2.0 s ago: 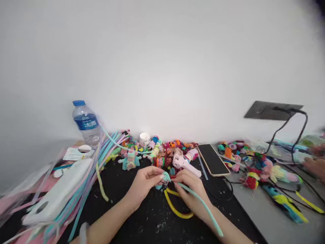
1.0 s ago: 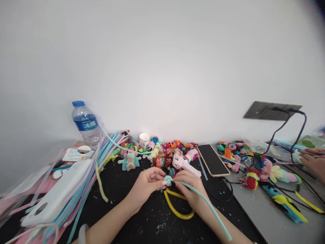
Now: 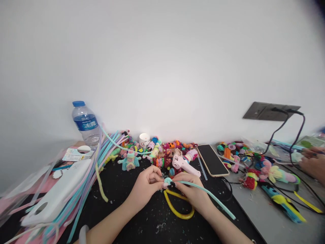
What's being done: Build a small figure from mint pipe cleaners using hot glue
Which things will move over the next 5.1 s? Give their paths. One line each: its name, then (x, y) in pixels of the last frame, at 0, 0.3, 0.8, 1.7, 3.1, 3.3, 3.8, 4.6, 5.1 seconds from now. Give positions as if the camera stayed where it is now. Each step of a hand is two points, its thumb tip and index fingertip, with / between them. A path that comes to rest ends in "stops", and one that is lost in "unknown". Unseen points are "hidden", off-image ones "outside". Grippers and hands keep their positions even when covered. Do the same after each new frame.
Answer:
mint pipe cleaner figure: (168, 181) (168, 182) (168, 180) (168, 181) (168, 186) (168, 186) (168, 186) (164, 177) (158, 168)
translucent hot glue stick: (202, 169) (202, 169) (202, 169) (202, 169) (202, 169) (202, 169) (202, 169) (202, 169) (200, 162)
left hand: (167, 183)/(161, 178) (167, 184)/(161, 179) (168, 181)/(166, 178) (166, 179)/(167, 181) (168, 188)/(168, 182) (168, 191)/(169, 185) (169, 189)/(169, 185) (164, 176)/(164, 175) (157, 168)/(156, 166)
right hand: (172, 181)/(169, 183) (173, 182)/(170, 185) (174, 181)/(171, 183) (173, 182)/(170, 185) (174, 182)/(178, 194) (174, 183)/(178, 195) (174, 183)/(177, 196) (185, 173)/(177, 174) (203, 167)/(201, 159)

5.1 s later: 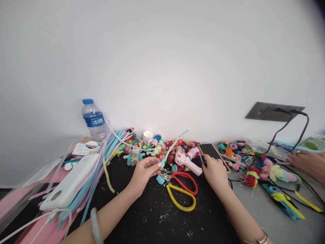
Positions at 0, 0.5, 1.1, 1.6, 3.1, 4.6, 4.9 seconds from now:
translucent hot glue stick: (202, 160) (206, 156) (218, 155) (191, 202) (170, 202) (154, 183) (153, 182)
pink hot glue gun: (185, 161) (185, 161) (185, 161) (185, 161) (185, 161) (185, 158) (187, 152)
right hand: (205, 165)/(203, 157) (202, 156)/(200, 152) (205, 156)/(203, 158) (181, 182)/(177, 183) (175, 181)/(171, 176) (187, 163)/(191, 155) (191, 162)/(196, 148)

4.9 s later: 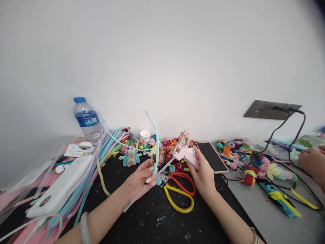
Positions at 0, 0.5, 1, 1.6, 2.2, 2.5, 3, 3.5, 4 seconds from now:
mint pipe cleaner figure: (155, 169) (155, 170) (154, 171) (154, 169) (156, 160) (158, 161) (160, 164) stops
translucent hot glue stick: (149, 184) (149, 187) (148, 189) (159, 185) (231, 160) (223, 157) stops
pink hot glue gun: (185, 152) (184, 154) (182, 154) (185, 153) (191, 161) (190, 163) stops
left hand: (154, 170)/(152, 164) (154, 172)/(152, 169) (153, 171)/(151, 168) (153, 167)/(151, 164) (155, 161)/(153, 157) (157, 163)/(155, 160) (160, 165)/(158, 164) stops
right hand: (189, 162)/(194, 148) (187, 165)/(193, 150) (186, 164)/(190, 150) (189, 164)/(193, 149) (188, 166)/(180, 166) (186, 168)/(180, 171) (186, 169)/(182, 177) stops

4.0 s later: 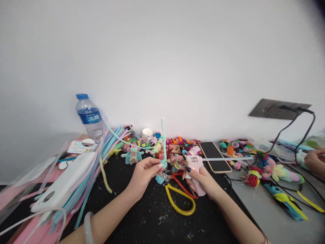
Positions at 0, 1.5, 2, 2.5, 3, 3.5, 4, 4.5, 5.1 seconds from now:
mint pipe cleaner figure: (164, 163) (160, 159) (162, 161) (164, 164) (161, 161) (161, 160) (161, 161) (171, 176) (171, 176)
translucent hot glue stick: (227, 159) (228, 160) (230, 161) (230, 161) (230, 161) (230, 162) (198, 205) (165, 186) (165, 186)
pink hot glue gun: (193, 164) (192, 166) (193, 165) (193, 165) (193, 165) (192, 167) (192, 156) stops
left hand: (163, 164)/(162, 163) (160, 161)/(157, 160) (161, 162)/(159, 163) (163, 164)/(161, 164) (160, 162)/(159, 161) (160, 161)/(158, 160) (161, 162)/(158, 162) (171, 177)/(168, 173) (169, 177)/(168, 173)
right hand: (189, 168)/(188, 176) (186, 171)/(186, 179) (188, 169)/(186, 176) (187, 169)/(186, 176) (187, 169)/(187, 177) (184, 172)/(186, 179) (192, 164)/(191, 153) (184, 174)/(183, 160) (187, 171)/(188, 177)

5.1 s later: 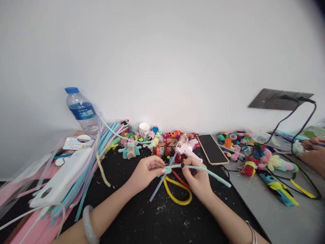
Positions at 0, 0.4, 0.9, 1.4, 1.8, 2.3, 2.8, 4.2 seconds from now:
mint pipe cleaner figure: (168, 169) (163, 162) (165, 162) (167, 165) stops
left hand: (166, 171)/(165, 166) (163, 162)/(160, 159) (163, 162)/(160, 159) (166, 166)/(162, 162) (166, 167)/(163, 163) (168, 168)/(164, 164) (168, 169)/(165, 164) (167, 168)/(163, 160)
right hand: (183, 164)/(185, 170) (179, 169)/(181, 177) (175, 172)/(173, 177) (172, 176)/(167, 177) (171, 176)/(166, 177) (172, 176)/(167, 177) (172, 175)/(167, 175) (174, 171)/(168, 171)

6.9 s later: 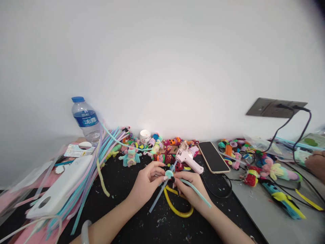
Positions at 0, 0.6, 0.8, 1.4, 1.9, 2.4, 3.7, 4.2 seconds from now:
mint pipe cleaner figure: (169, 174) (168, 176) (168, 175) (170, 178) (170, 179) (169, 180) (158, 164) (160, 164)
translucent hot glue stick: (162, 189) (162, 189) (162, 189) (162, 189) (162, 189) (162, 189) (227, 198) (235, 169)
pink hot glue gun: (187, 158) (187, 158) (187, 158) (187, 158) (187, 158) (187, 158) (195, 158) (188, 167)
left hand: (167, 177)/(165, 168) (168, 178)/(165, 168) (167, 176)/(165, 167) (172, 184)/(169, 172) (171, 181)/(170, 173) (171, 180)/(168, 177) (158, 164)/(156, 161) (158, 165)/(157, 162)
right hand: (174, 178)/(172, 185) (172, 179)/(171, 186) (173, 177)/(172, 181) (176, 175)/(180, 184) (177, 175)/(181, 186) (177, 174)/(182, 187) (191, 165)/(189, 161) (180, 172)/(183, 173)

